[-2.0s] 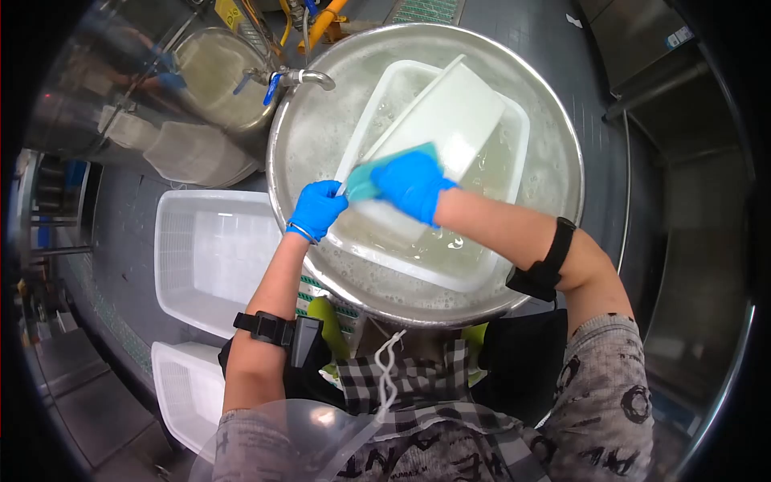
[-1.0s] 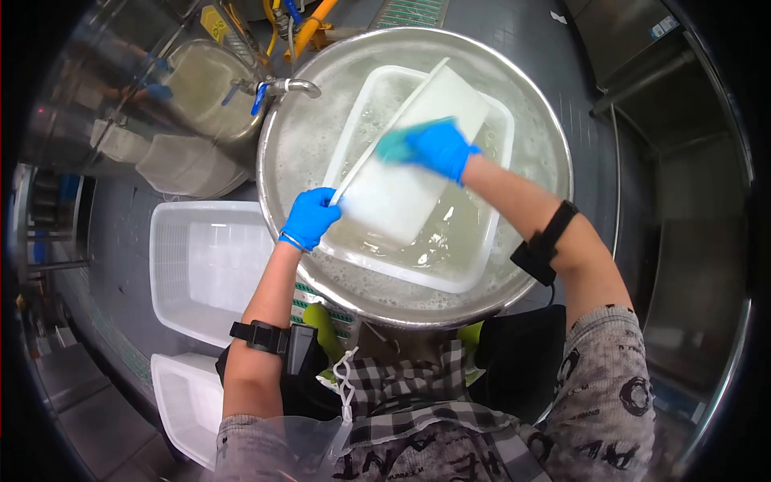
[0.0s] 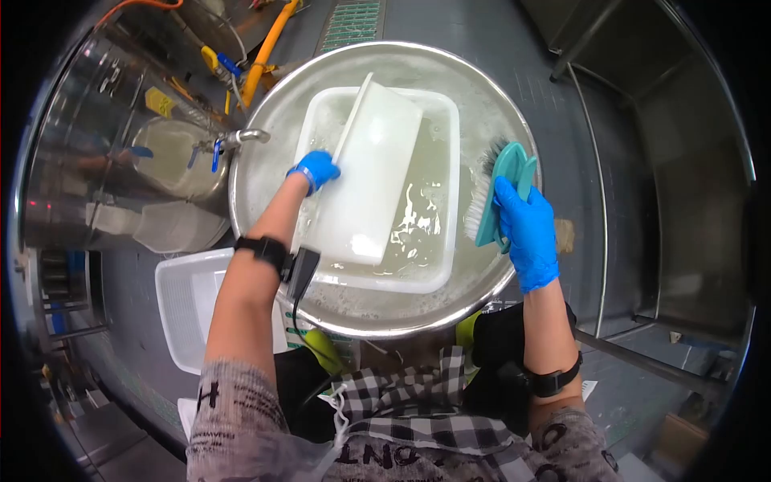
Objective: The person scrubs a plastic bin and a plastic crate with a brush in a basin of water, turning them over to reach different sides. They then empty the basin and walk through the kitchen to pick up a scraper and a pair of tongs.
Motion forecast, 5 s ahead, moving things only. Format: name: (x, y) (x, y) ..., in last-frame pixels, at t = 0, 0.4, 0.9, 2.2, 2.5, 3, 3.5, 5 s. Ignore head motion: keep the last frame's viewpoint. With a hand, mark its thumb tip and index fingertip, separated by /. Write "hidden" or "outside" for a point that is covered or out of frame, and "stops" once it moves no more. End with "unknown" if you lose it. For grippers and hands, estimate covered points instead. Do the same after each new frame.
teal scrub brush: (504, 193) (524, 182) (518, 182) (346, 245) (364, 111) (317, 122) (283, 175) (309, 180)
left hand: (335, 175)/(331, 171) (368, 126)/(361, 128) (355, 137)/(363, 122) (317, 245)/(314, 242) (277, 252)/(277, 250) (230, 240)/(236, 238) (235, 239)/(240, 233) (214, 232)/(223, 229)
right hand: (500, 185)/(496, 190) (523, 176)/(516, 181) (516, 178)/(510, 179) (343, 253)/(357, 237) (360, 135)/(374, 111) (311, 140)/(332, 123) (273, 198)/(296, 180) (294, 170)/(310, 180)

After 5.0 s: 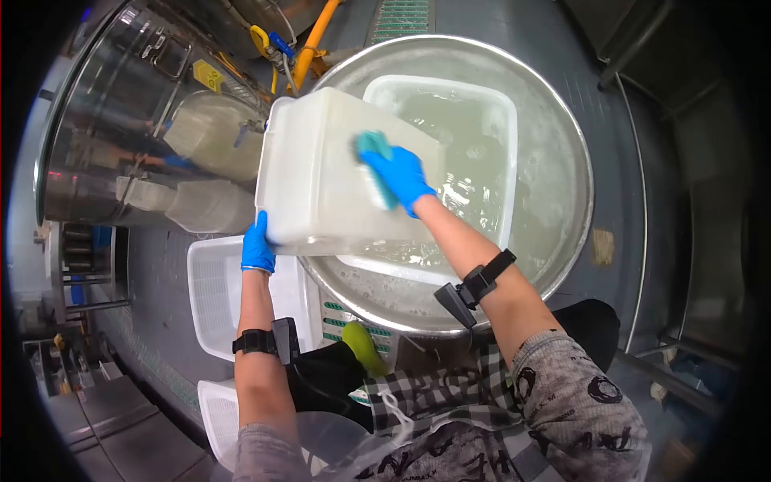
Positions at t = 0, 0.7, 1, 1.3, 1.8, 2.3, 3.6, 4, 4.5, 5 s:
teal scrub brush: (377, 166) (322, 134) (405, 137) (406, 132) (383, 130) (296, 145) (478, 221) (550, 235) (570, 224) (571, 224)
left hand: (262, 214)/(271, 211) (274, 223)/(281, 220) (277, 224)/(284, 222) (274, 234)/(280, 232) (269, 243)/(276, 240) (264, 251)/(271, 248) (258, 231)/(281, 230) (266, 172)/(279, 174) (353, 193)/(356, 191) (295, 166)/(314, 164)
right hand: (365, 154)/(376, 166) (323, 143)/(343, 134) (392, 147)/(403, 135) (385, 130)/(398, 126) (367, 132)/(385, 129) (278, 153)/(302, 139) (463, 228)/(485, 219) (540, 233)/(551, 226) (568, 218)/(570, 216) (569, 220)/(570, 217)

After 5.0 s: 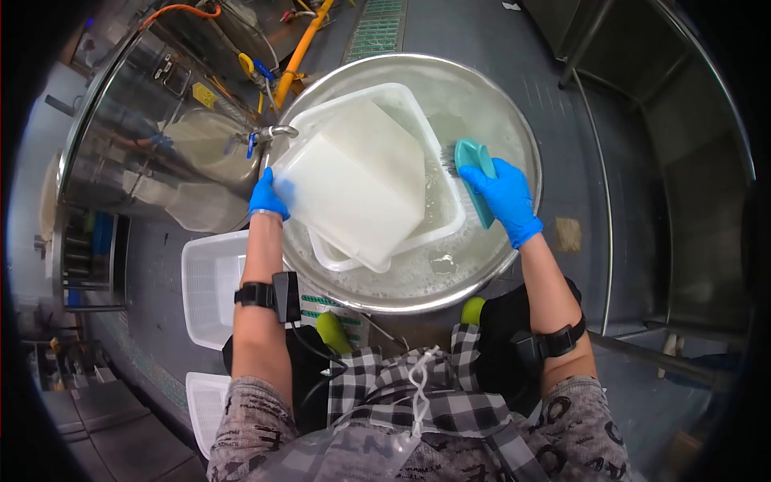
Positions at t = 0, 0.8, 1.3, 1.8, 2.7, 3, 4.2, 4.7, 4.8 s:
teal scrub brush: (473, 177) (436, 192) (360, 134) (322, 179) (407, 174) (438, 174) (394, 138) (285, 183) (278, 162)
left hand: (268, 163)/(283, 162) (325, 193)/(328, 203) (312, 230)/(312, 235) (317, 234)/(317, 232) (357, 129)/(354, 133) (357, 128)/(355, 131) (306, 167)/(306, 170) (272, 217)/(275, 211) (264, 214)/(269, 205)
right hand: (465, 170)/(477, 174) (420, 196)/(436, 188) (351, 144)/(365, 141) (319, 191)/(328, 181) (396, 185)/(416, 183) (425, 170)/(445, 174) (384, 153)/(406, 144) (290, 182)/(302, 165) (275, 180)/(280, 169)

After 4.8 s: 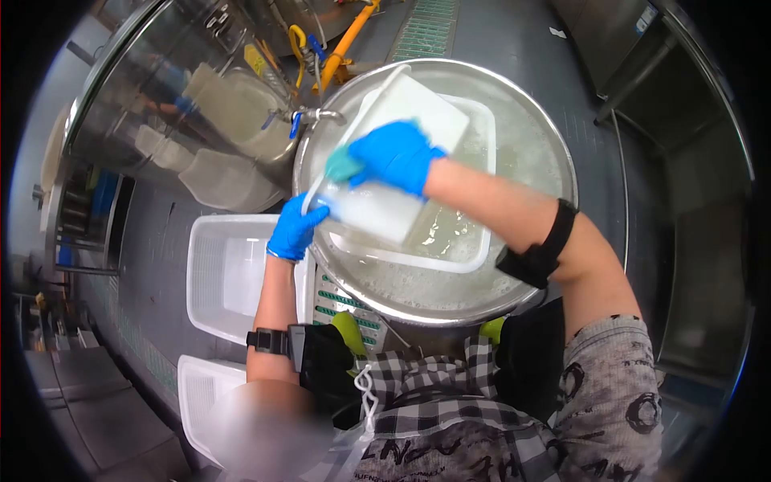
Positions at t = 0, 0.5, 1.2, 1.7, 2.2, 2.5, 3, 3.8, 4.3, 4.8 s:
teal scrub brush: (361, 157) (349, 156) (364, 147) (436, 89) (425, 117) (502, 208) (577, 188) (484, 220) (566, 208) (576, 212)
left hand: (327, 209)/(329, 199) (319, 198)/(325, 186) (316, 207)/(323, 198) (319, 213)/(323, 205) (322, 227)/(323, 220) (340, 217)/(336, 213) (446, 144)/(425, 148) (349, 236)/(348, 241) (292, 223)/(309, 224) (277, 248)/(296, 226)
right hand: (357, 177)/(360, 164) (349, 174)/(348, 167) (364, 169)/(362, 157) (434, 104)/(436, 88) (423, 136)/(440, 123) (494, 200)/(505, 205) (580, 180)/(575, 183) (481, 237)/(493, 224) (564, 199)/(564, 202) (574, 203)/(574, 207)

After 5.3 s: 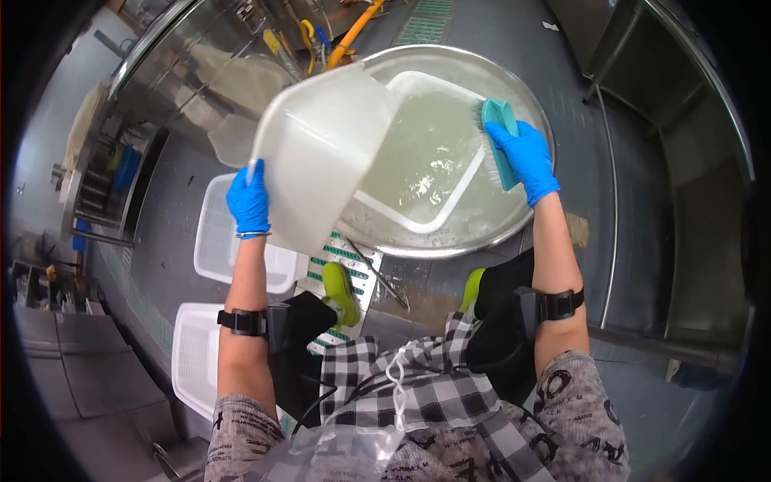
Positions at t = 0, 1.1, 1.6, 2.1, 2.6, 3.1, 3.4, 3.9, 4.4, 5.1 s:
teal scrub brush: (500, 141) (376, 231) (389, 178) (359, 220) (354, 274) (380, 224) (368, 256) (393, 231) (363, 272) (401, 228)
left hand: (259, 163)/(260, 171) (305, 272)/(282, 277) (313, 282)/(306, 277) (311, 275)/(305, 271) (315, 277)/(308, 268) (312, 277)/(306, 268) (315, 274)/(309, 267) (314, 270)/(308, 260) stops
right hand: (490, 128)/(501, 136) (367, 240)/(382, 225) (375, 197)/(379, 188) (359, 230)/(363, 219) (361, 280)/(360, 270) (379, 231)/(378, 228) (368, 265)/(371, 259) (387, 244)/(392, 238) (367, 281)/(368, 271) (403, 243)/(402, 235)

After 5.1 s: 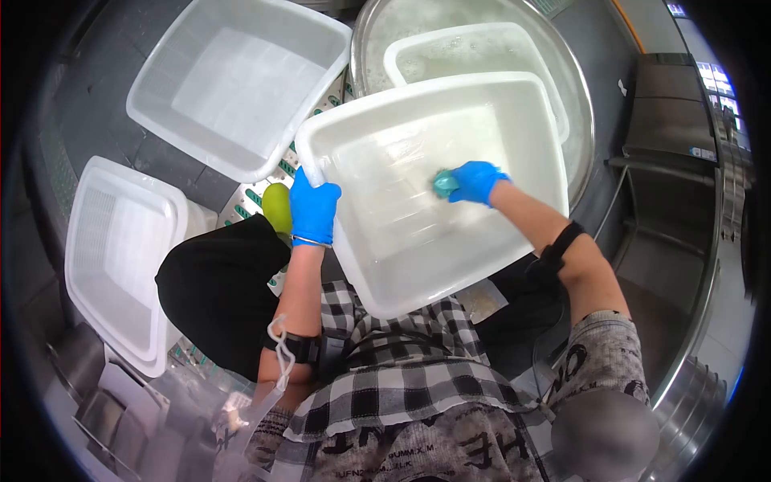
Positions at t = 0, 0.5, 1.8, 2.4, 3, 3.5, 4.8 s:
teal scrub brush: (452, 183) (503, 146) (486, 143) (415, 204) (409, 212) (581, 178) (628, 219)
left hand: (333, 185)/(324, 165) (337, 195)/(326, 175) (340, 196)/(324, 171) (335, 191)/(319, 166) (332, 188)/(317, 167) (349, 167)/(334, 140) (457, 42)/(454, 17)
right hand: (448, 202)/(445, 189) (491, 130)/(494, 148) (473, 137)/(481, 136) (405, 225)/(405, 213) (406, 225)/(405, 214) (585, 170)/(583, 166) (635, 216)/(631, 210)

